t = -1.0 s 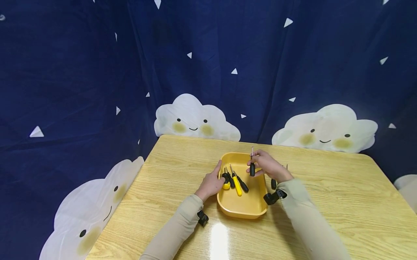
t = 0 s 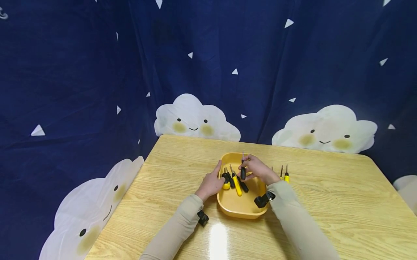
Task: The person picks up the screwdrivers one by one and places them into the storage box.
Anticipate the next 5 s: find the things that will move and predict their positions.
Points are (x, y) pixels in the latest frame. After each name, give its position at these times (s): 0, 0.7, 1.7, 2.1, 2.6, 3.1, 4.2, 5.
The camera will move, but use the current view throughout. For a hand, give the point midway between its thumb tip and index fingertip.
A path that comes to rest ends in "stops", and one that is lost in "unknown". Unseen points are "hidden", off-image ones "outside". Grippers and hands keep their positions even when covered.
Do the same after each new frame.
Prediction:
small black screwdriver: (243, 170) (241, 175) (239, 179) (237, 178) (239, 178) (242, 174) stops
right hand: (244, 163) (242, 169) (243, 173) (242, 172) (241, 172) (241, 165) (266, 159) (283, 166)

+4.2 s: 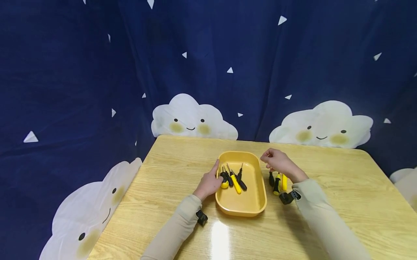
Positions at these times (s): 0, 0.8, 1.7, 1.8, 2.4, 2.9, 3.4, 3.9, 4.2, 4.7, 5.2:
right hand: (263, 158) (280, 164) (286, 175) (285, 176) (287, 177) (287, 176) (287, 176) (286, 176) (284, 176) (282, 175) (281, 174)

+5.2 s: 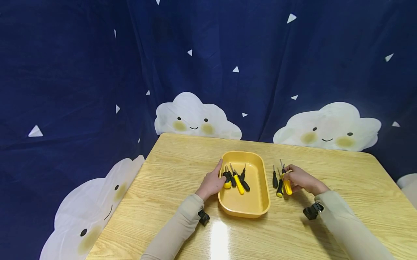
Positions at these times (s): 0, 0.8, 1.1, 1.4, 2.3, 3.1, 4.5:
yellow-handled screwdriver: (285, 179) (281, 175) (278, 173) (276, 171) (268, 167) (260, 163) (245, 164)
right hand: (285, 176) (280, 171) (278, 167) (275, 165) (268, 160) (260, 156) (246, 159)

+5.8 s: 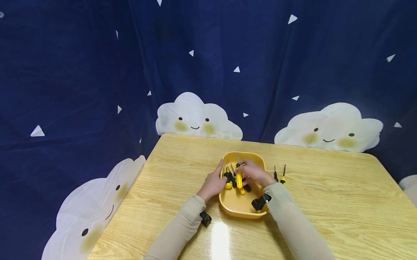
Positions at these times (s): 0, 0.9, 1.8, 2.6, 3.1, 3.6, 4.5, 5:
right hand: (239, 168) (238, 169) (237, 169) (238, 164) (244, 158) (255, 156) (277, 161) (281, 165)

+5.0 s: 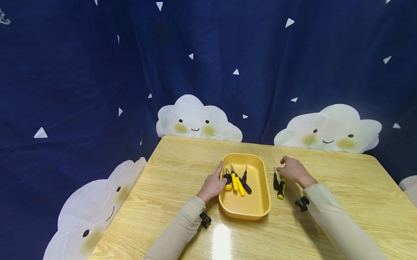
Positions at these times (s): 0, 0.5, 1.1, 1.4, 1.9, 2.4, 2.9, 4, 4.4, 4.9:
black and yellow screwdriver: (282, 183) (280, 182) (278, 181) (278, 182) (280, 182) (280, 182) (281, 182) (277, 180) (277, 177) (273, 173)
right hand: (281, 166) (284, 174) (284, 182) (284, 180) (285, 178) (285, 182) (286, 183) (281, 180) (280, 178) (277, 173)

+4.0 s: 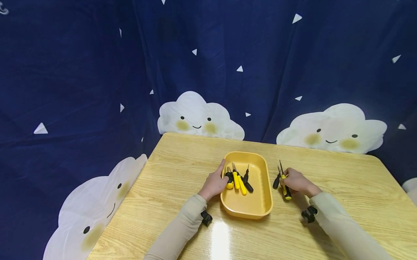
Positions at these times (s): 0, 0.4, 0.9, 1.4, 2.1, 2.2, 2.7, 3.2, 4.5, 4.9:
black and yellow screwdriver: (284, 181) (284, 178) (282, 175) (278, 173) (272, 173) (272, 174) (267, 171) (262, 171) (250, 170) (248, 171)
right hand: (283, 180) (283, 177) (280, 173) (276, 171) (270, 171) (270, 171) (265, 169) (260, 168) (250, 169) (249, 171)

